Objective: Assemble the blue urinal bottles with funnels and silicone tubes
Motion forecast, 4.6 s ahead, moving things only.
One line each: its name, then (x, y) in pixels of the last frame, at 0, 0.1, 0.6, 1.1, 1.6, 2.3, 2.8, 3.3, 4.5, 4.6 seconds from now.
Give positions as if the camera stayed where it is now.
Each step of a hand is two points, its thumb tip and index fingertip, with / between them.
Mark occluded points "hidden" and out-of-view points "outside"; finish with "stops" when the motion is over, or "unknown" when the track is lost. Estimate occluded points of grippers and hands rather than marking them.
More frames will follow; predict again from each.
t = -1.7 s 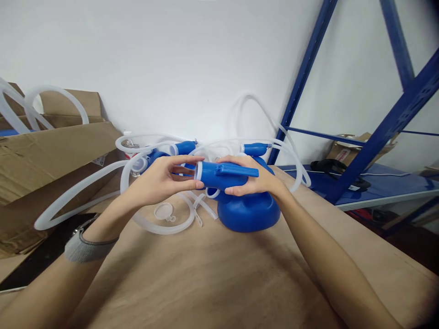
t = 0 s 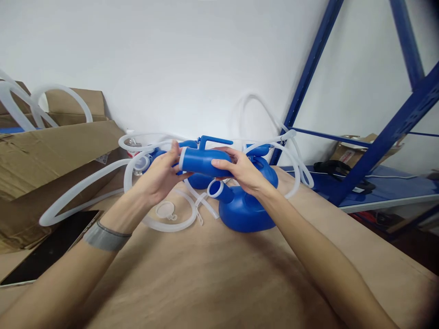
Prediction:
blue funnel with handle: (204, 162) (216, 156) (216, 160) (211, 163) (213, 157) (215, 166) (200, 173) (203, 171) (204, 180) (210, 183)
translucent round lid with tab: (165, 210) (165, 210) (169, 206) (176, 152) (192, 150) (190, 169) (178, 179) (180, 179) (195, 192) (199, 193)
left hand: (185, 142)/(192, 151) (179, 147)/(181, 157) (172, 217)/(170, 204) (177, 147)/(178, 132) (200, 163)/(191, 131) (184, 138)/(196, 140) (194, 151)/(184, 169) (194, 149)/(191, 166) (207, 162)/(198, 171) (213, 171)/(205, 168)
right hand: (210, 160)/(210, 148) (220, 155)/(217, 146) (222, 155)/(216, 150) (220, 158)/(211, 152) (218, 156)/(213, 145) (219, 169)/(213, 151) (209, 180)/(203, 158) (208, 179)/(206, 148) (208, 167)/(211, 159) (209, 162)/(213, 160)

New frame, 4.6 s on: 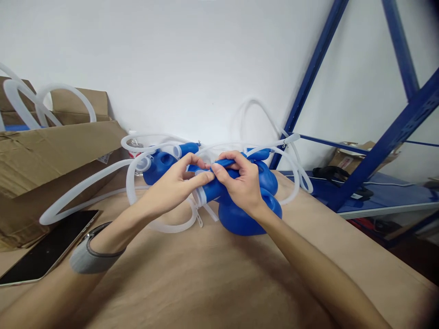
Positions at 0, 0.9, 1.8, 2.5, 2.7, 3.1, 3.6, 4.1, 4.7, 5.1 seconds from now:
blue funnel with handle: (215, 186) (170, 202) (169, 192) stops
translucent round lid with tab: (201, 195) (147, 200) (150, 193) stops
blue urinal bottle: (247, 216) (247, 216) (252, 210) (259, 206) (262, 205) (254, 209) (248, 213) stops
silicone tube with connector cap: (214, 147) (214, 147) (213, 147) (204, 149) (204, 151) (199, 153) (204, 159) (220, 154) (212, 158) (208, 157)
left hand: (215, 173)/(206, 171) (163, 206)/(168, 191) (195, 206)/(201, 195) (203, 202)/(204, 197) (201, 187)/(201, 186) (205, 181)/(196, 183) (212, 179)/(202, 185) (201, 179)/(204, 178) (201, 175)/(205, 176) (196, 174)/(200, 177)
right hand: (211, 165)/(215, 162) (227, 194)/(220, 186) (239, 205)/(228, 185) (245, 196)/(240, 183) (247, 196)/(242, 183) (237, 201)/(230, 186) (223, 205)/(218, 186) stops

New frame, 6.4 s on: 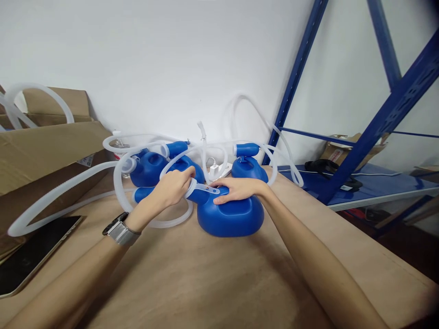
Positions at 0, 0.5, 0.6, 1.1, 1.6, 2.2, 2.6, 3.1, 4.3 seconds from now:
silicone tube with connector cap: (178, 156) (191, 151) (187, 151) (165, 159) (155, 161) (151, 140) (140, 155) (147, 159) (145, 164)
left hand: (189, 175)/(193, 179) (178, 157)/(186, 162) (188, 172)/(189, 179) (190, 194)/(192, 183) (202, 175)/(209, 185) (205, 182)/(212, 180) (200, 174)/(209, 176) (203, 179)/(203, 187) (191, 186)/(201, 184)
right hand: (211, 203)/(206, 188) (211, 203)/(207, 187) (212, 202)/(207, 187) (215, 201)/(209, 186) (214, 207)/(208, 187) (214, 209)/(205, 191) (215, 208)/(206, 190) (214, 192)/(205, 191) (209, 196)/(209, 193)

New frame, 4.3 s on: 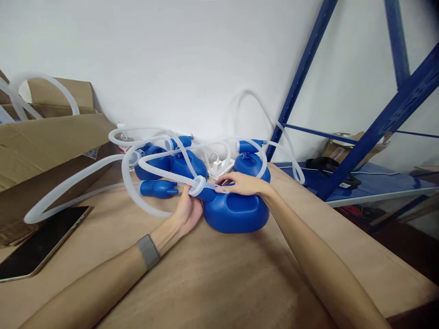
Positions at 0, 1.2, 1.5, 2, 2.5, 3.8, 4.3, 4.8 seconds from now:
blue funnel with handle: (159, 188) (159, 188) (159, 188) (159, 188) (159, 188) (159, 188) (157, 191) (135, 182)
translucent round lid with tab: (140, 188) (140, 188) (140, 188) (140, 188) (140, 188) (140, 188) (135, 194) (129, 200)
blue urinal bottle: (235, 209) (238, 215) (234, 213) (233, 217) (236, 217) hidden (287, 211) (287, 211)
silicone tube with connector cap: (151, 157) (151, 151) (150, 157) (150, 161) (154, 162) (164, 158) (164, 158) (178, 175)
left hand: (195, 179)/(205, 177) (215, 187)/(210, 186) (210, 187)/(202, 191) (209, 186)/(200, 190) (208, 184)/(202, 190) (158, 176)/(153, 166) (159, 201)/(167, 184) (152, 179)/(157, 165)
right hand: (214, 189)/(212, 186) (211, 193)/(211, 193) (212, 191)/(210, 192) stops

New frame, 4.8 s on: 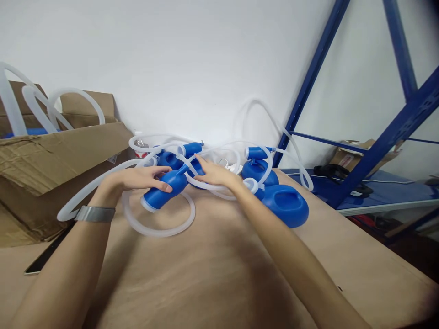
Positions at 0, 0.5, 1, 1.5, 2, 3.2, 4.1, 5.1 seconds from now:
blue funnel with handle: (167, 187) (169, 180) (174, 171) (180, 166) (199, 172) (207, 176) (216, 175) (218, 168)
translucent round lid with tab: (148, 204) (150, 190) (153, 184) (155, 181) hidden hidden hidden hidden
silicone tube with connector cap: (193, 181) (195, 193) (203, 182) (214, 168) (219, 173) (229, 175) (245, 176) (246, 180)
left hand: (171, 184)/(172, 171) (175, 176)/(176, 171) (179, 167)/(181, 155) (180, 162)/(182, 152) (192, 166)/(194, 153) (198, 167)/(199, 156) (208, 170)/(203, 156) (212, 161)/(202, 149)
right hand: (192, 177)/(192, 157) (186, 185)/(186, 184) (197, 170)/(195, 171) (226, 153)/(213, 147) (226, 157)/(216, 151) (226, 151)/(235, 163) (223, 152)/(228, 168) (231, 147)/(229, 151)

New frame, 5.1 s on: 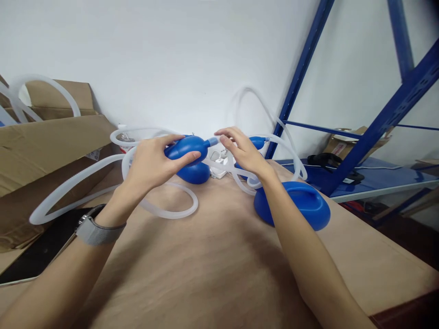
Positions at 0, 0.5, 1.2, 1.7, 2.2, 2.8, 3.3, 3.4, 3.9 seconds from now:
blue funnel with handle: (187, 151) (176, 151) (182, 152) (182, 152) (180, 152) (181, 153) (179, 154) (177, 154) (175, 145)
silicone tube with connector cap: (235, 170) (213, 165) (209, 175) stops
left hand: (197, 151)/(189, 140) (186, 143)/(176, 146) (191, 143)/(182, 147) (192, 143)/(183, 148) (187, 144)/(180, 146) (190, 146)/(180, 148) (189, 149)/(179, 148) (188, 150)/(178, 147) (184, 155)/(176, 130)
right hand: (219, 135)/(218, 140) (215, 146)/(215, 158) (224, 145)/(217, 136) (224, 141)/(222, 140) (210, 128)/(209, 144) (209, 126)/(215, 149) (202, 138)/(212, 151) (200, 142)/(209, 152) (195, 142)/(209, 153)

